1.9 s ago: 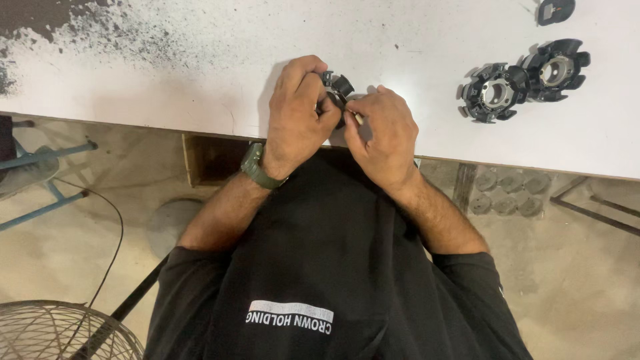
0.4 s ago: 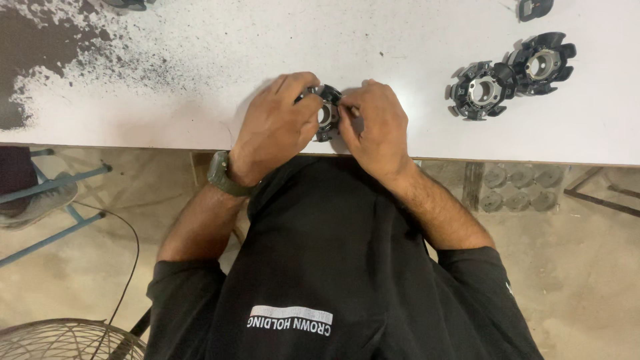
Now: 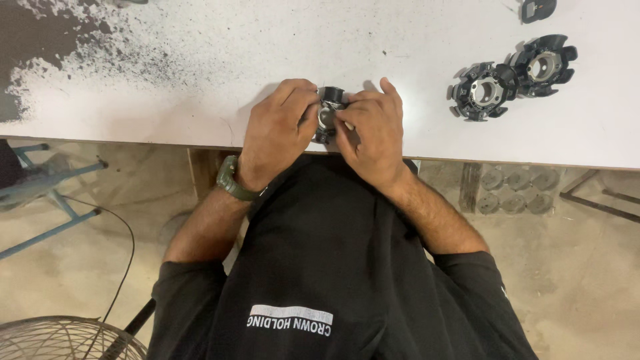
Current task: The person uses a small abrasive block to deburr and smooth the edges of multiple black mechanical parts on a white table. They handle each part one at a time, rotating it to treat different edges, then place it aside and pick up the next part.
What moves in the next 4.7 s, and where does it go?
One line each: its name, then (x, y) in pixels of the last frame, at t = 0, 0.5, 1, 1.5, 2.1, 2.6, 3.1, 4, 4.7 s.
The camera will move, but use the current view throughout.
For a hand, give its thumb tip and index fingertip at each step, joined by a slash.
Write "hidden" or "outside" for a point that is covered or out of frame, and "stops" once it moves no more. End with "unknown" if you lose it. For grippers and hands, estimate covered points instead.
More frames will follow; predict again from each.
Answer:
small blade-like abrasive tool with taped grip: (368, 116) (385, 122) (402, 128) (548, 138) (580, 141) (498, 84) (452, 102) (423, 124) (388, 154)
black stator ring with metal hub: (327, 114) (326, 113) (334, 114) (481, 91) outside hidden hidden hidden hidden
black stator ring with metal hub: hidden hidden outside outside outside outside (265, 40) (363, 120) (360, 127)
black stator ring with metal hub: hidden hidden outside outside outside outside (270, 45) (231, 51) (231, 51)
black stator ring with metal hub: hidden hidden outside outside outside outside (274, 50) (235, 60) (235, 60)
left hand: (315, 106)/(314, 98) (308, 114)/(309, 106) (352, 143)/(318, 77) (474, 128)/(524, 61) (486, 128)/(515, 73) outside (295, 69)/outside (377, 146)/(382, 100) (363, 130)/(360, 120)
right hand: (339, 121)/(340, 115) (337, 117)/(338, 115) (395, 128)/(403, 128) (543, 142)/(561, 145) (581, 147)/(595, 149) (501, 98)/(521, 91) (452, 110)/(470, 103) (422, 134)/(438, 124) (379, 143)/(386, 137)

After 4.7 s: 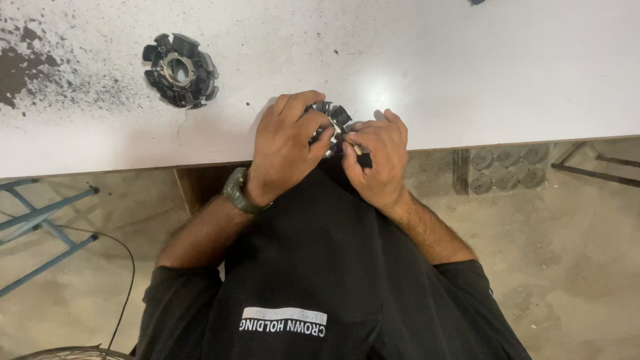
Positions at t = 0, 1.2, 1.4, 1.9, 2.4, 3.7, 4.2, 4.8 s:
small blade-like abrasive tool with taped grip: (358, 151) (355, 142) (353, 138) (354, 132) (355, 132) (350, 143) (370, 129) (396, 110)
black stator ring with metal hub: (327, 128) (328, 122) (327, 121) (324, 126) (321, 128) (327, 131) (349, 118) (475, 62)
black stator ring with metal hub: (179, 70) (179, 70) (179, 70) (179, 70) (179, 70) (179, 70) (179, 70) (313, 126)
left hand: (330, 130)/(324, 121) (328, 127)/(323, 122) (326, 127)/(321, 121) (322, 121)/(316, 108) (307, 119)/(311, 112) (314, 133)/(313, 123) (278, 110)/(273, 103) (333, 153)/(319, 73)
right hand: (348, 141)/(352, 135) (343, 134)/(346, 127) (345, 134)/(348, 126) (345, 125)/(351, 119) (343, 127)/(348, 120) (337, 131)/(340, 126) (355, 115)/(358, 107) (400, 119)/(411, 114)

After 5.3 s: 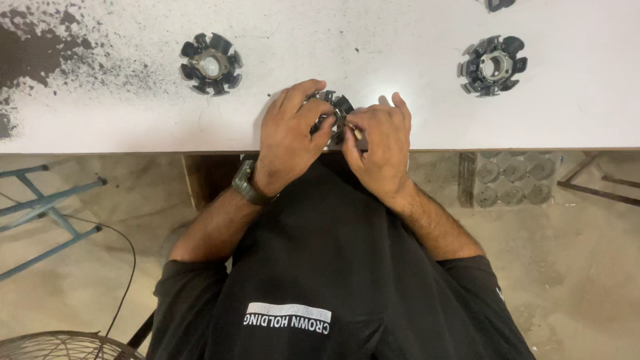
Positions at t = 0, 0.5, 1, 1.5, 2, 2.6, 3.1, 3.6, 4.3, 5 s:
small blade-like abrasive tool with taped grip: (357, 133) (355, 132) (354, 134) (360, 125) (358, 126) (352, 137) (404, 119) (457, 101) (353, 138) (350, 136)
black stator ring with metal hub: (329, 119) (332, 115) (332, 115) (331, 119) (327, 122) (334, 127) (335, 126) (439, 99) (471, 86) (471, 86)
black stator ring with metal hub: (210, 64) (210, 64) (210, 64) (210, 64) (210, 64) (210, 64) (210, 64) (214, 61) (322, 117) (324, 118)
left hand: (329, 121)/(327, 111) (333, 120)/(329, 114) (332, 121)/(326, 118) (328, 116)/(324, 99) (315, 112)/(317, 101) (322, 118)/(321, 111) (321, 131)/(322, 122) (250, 87)/(201, 5) (327, 126)/(323, 112) (331, 126)/(326, 118)
right hand: (348, 128)/(350, 119) (349, 128)/(352, 120) (347, 127)/(347, 120) (350, 119)/(355, 113) (348, 122)/(353, 115) (342, 132)/(345, 125) (341, 130)/(342, 127) (449, 95)/(457, 89) (345, 132)/(348, 125) (342, 129)/(344, 121)

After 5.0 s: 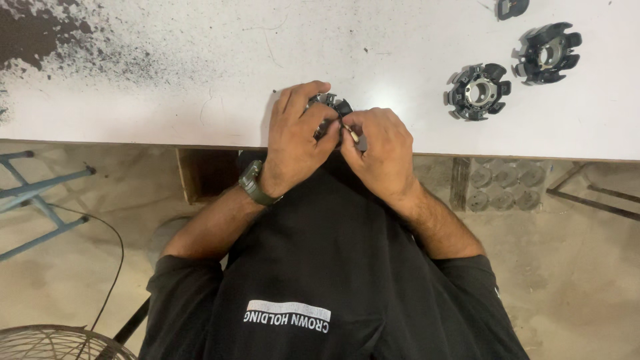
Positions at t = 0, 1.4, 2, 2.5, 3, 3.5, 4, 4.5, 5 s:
small blade-like abrasive tool with taped grip: (354, 136) (357, 141) (352, 140) (356, 129) (352, 138) (350, 145) (363, 135) (548, 132) (551, 136)
black stator ring with metal hub: (547, 53) (547, 53) (547, 53) (547, 53) (547, 53) (547, 53) (547, 53) (547, 53) outside
black stator ring with metal hub: (477, 92) (477, 92) (477, 92) (477, 92) (477, 92) (477, 92) (477, 92) (490, 102) outside
black stator ring with metal hub: (330, 117) (329, 120) (330, 118) (323, 123) (328, 127) (330, 127) (336, 126) (494, 91) outside
left hand: (335, 125)/(331, 117) (329, 123)/(323, 119) (324, 119)/(321, 117) (319, 109)/(320, 100) (316, 117)/(318, 105) (311, 128)/(312, 120) (325, 135)/(317, 100) (472, 127)/(516, 61) (591, 78)/outside
right hand: (346, 129)/(349, 121) (346, 134)/(353, 127) (343, 131)/(346, 126) (344, 123)/(351, 118) (341, 131)/(346, 125) (339, 137)/(342, 132) (354, 127)/(360, 123) (543, 140)/(557, 141) (550, 137)/(571, 140)

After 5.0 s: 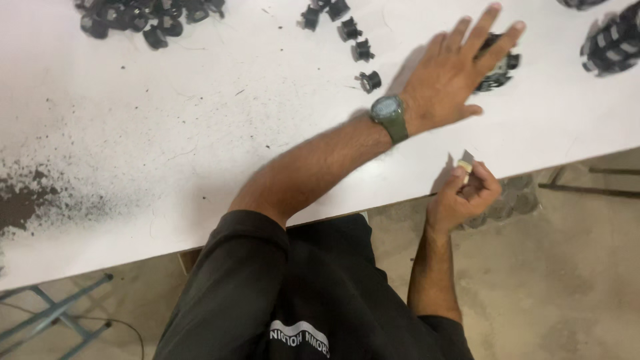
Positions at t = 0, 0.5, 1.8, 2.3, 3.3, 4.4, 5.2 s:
small blade-like abrasive tool with taped grip: (465, 163) (351, 113) (232, 100) (343, 158) hidden (294, 226) (287, 225)
small black coil bobbin: hidden hidden hidden (265, 172) (272, 192) (276, 206) (275, 206)
bunch of small black coil bobbins: hidden hidden (232, 135) (246, 167) stops
right hand: (464, 164)/(483, 163) (358, 116)/(362, 109) (227, 93)/(224, 85) (341, 164)/(338, 156) (275, 204)/(277, 183) (290, 221)/(287, 219) (288, 226)/(286, 230)

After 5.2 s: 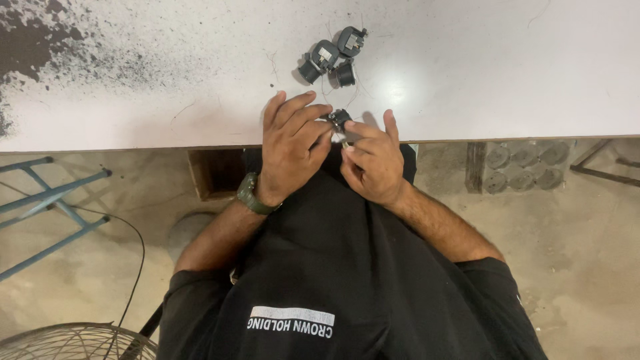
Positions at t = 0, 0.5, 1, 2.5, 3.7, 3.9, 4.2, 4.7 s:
small blade-like abrasive tool with taped grip: (347, 145) hidden hidden (353, 112) (352, 110) (352, 111) (349, 113) (359, 147)
small black coil bobbin: (338, 120) (338, 120) (337, 111) (336, 129) (336, 129) (336, 128) (337, 132) (347, 131)
left hand: (328, 129)/(326, 129) (329, 130)/(330, 126) (326, 123)/(328, 121) (318, 153)/(311, 132) (319, 132)/(322, 127) (315, 132)/(317, 132) (325, 132)/(326, 127) (331, 135)/(327, 133)
right hand: (345, 147)/(348, 150) (344, 135)/(342, 140) (347, 131)/(343, 131) (336, 141)/(346, 124) (332, 140)/(346, 122) (331, 140)/(346, 124) (332, 142)/(344, 123) (355, 151)/(359, 148)

